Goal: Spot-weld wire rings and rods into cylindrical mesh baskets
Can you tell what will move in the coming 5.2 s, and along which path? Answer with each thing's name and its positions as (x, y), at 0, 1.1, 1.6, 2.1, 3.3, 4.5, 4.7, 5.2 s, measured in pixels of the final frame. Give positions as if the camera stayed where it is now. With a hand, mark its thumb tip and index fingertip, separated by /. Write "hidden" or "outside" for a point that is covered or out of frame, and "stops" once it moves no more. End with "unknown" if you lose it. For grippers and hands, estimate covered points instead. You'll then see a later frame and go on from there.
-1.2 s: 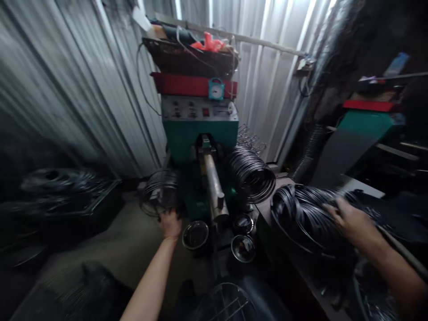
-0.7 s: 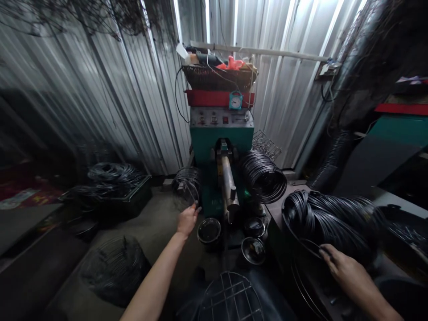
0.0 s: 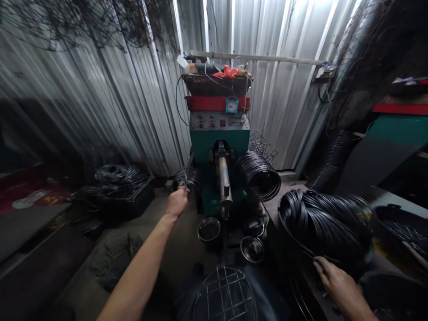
round wire mesh basket: (225, 297) (226, 318) (226, 318) (225, 319) outside outside outside outside
thick wire ring: (300, 234) (226, 317) (226, 317) (225, 319) hidden hidden hidden hidden
thin wire ring: (183, 182) outside outside outside outside outside (183, 314) (205, 266)
left hand: (184, 193)/(185, 191) (198, 313)/(196, 297) (199, 314)/(199, 296) outside/(195, 305) (200, 315)/(199, 296) outside/(198, 303) outside/(186, 296) (174, 280)/(173, 292)
right hand: (316, 264)/(311, 261) (253, 291)/(250, 285) (251, 297)/(247, 286) (252, 303)/(247, 288) (253, 303)/(245, 289) (251, 308)/(246, 292) (255, 307)/(252, 291) (233, 309)/(227, 298)

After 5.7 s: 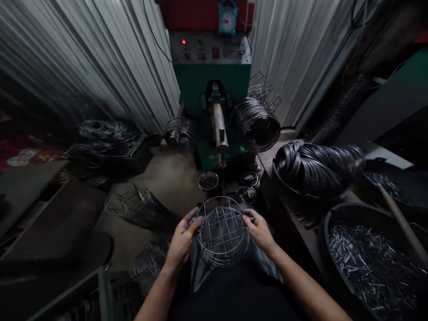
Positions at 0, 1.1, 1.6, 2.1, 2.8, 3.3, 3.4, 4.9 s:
left hand: (201, 218)/(200, 209) (218, 253)/(202, 222) (215, 250)/(199, 223) (206, 217)/(204, 213) (209, 216)/(208, 210) (208, 203)/(208, 204) (206, 207)/(206, 206) (208, 213)/(207, 218)
right hand: (243, 216)/(239, 214) (244, 225)/(240, 217) (245, 220)/(242, 215) (240, 218)/(240, 215) (244, 214)/(243, 211) (251, 208)/(250, 210) (244, 211)/(247, 218) (240, 216)/(244, 223)

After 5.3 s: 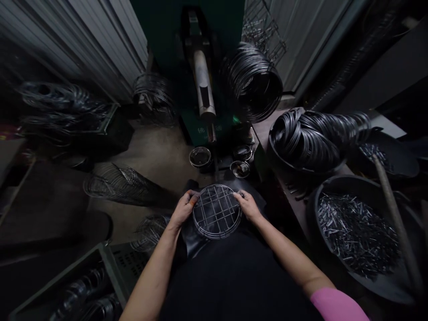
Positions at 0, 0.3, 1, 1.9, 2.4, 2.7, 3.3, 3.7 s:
round wire mesh basket: (217, 211) (217, 211) (217, 211) (210, 185) (219, 176) (219, 174) (216, 165) (214, 159)
left hand: (199, 194)/(199, 197) (200, 194)/(199, 197) (217, 188)/(214, 189) (202, 198)/(196, 175) (215, 187)/(214, 166) (215, 184)/(212, 163) (208, 172)/(206, 154) (206, 168)/(206, 149)
right hand: (234, 193)/(239, 200) (233, 193)/(239, 200) (255, 184)/(255, 182) (260, 196)/(259, 194) (229, 178)/(231, 175) (225, 179)/(218, 180) (217, 173)/(212, 172) (217, 169)/(212, 169)

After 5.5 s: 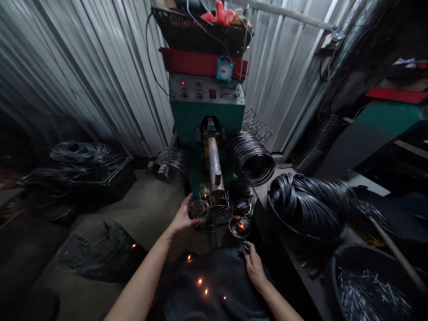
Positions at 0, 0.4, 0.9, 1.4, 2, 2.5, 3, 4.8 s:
round wire mesh basket: (210, 210) (210, 210) (216, 240) (213, 235) (221, 241) (218, 235) (216, 223) (215, 211)
left hand: (204, 217)/(196, 194) (202, 217)/(190, 203) (208, 253)/(197, 231) (208, 246)/(199, 225) (215, 251)/(212, 228) (211, 242)/(209, 220) (211, 229)/(207, 210) (211, 210)/(205, 197)
right hand: (244, 244)/(244, 238) (252, 235)/(253, 233) (264, 246)/(263, 243) (251, 254)/(249, 245) (227, 245)/(222, 244) (223, 243)/(216, 238) (221, 230)/(214, 226) (245, 243)/(246, 242)

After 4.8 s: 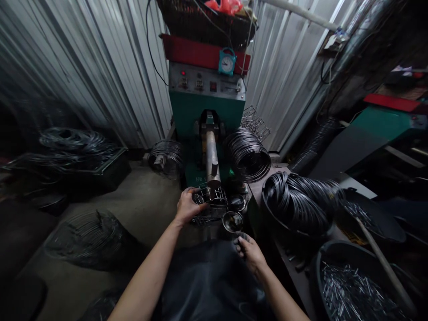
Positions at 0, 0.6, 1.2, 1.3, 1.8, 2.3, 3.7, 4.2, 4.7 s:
round wire mesh basket: (209, 205) (204, 204) (200, 224) (202, 230) (210, 229) (210, 221) (209, 204) (204, 202) hidden
left hand: (206, 204)/(200, 191) (200, 217)/(185, 193) (190, 238)/(180, 214) (190, 244)/(187, 219) (201, 238)/(201, 216) (201, 230)/(202, 209) (205, 204)/(200, 188) (201, 215)/(183, 196) unknown
right hand: (237, 236)/(238, 236) (248, 239)/(247, 237) (224, 250)/(223, 239) (219, 249)/(218, 237) (216, 239)/(210, 232) (217, 231)/(209, 227) (238, 231)/(238, 229) (239, 231)/(238, 230) (231, 250)/(230, 245)

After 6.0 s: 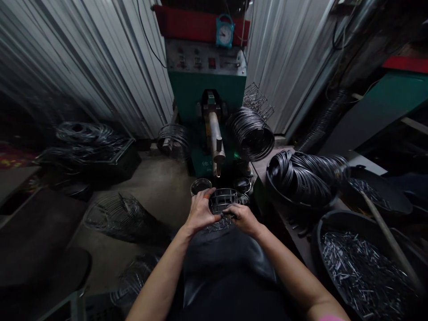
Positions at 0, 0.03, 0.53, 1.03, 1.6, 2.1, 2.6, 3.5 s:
round wire mesh basket: (221, 209) (221, 209) (219, 198) (218, 192) (217, 182) (215, 181) (214, 181) (221, 204)
left hand: (217, 215)/(215, 189) (217, 214)/(215, 189) (213, 203)/(210, 181) (216, 192)/(211, 173) (215, 183)/(209, 166) unknown
right hand: (228, 216)/(221, 214) (227, 216)/(221, 214) (225, 205)/(217, 202) (225, 193)/(218, 191) (243, 205)/(242, 203) (254, 213)/(254, 213) unknown

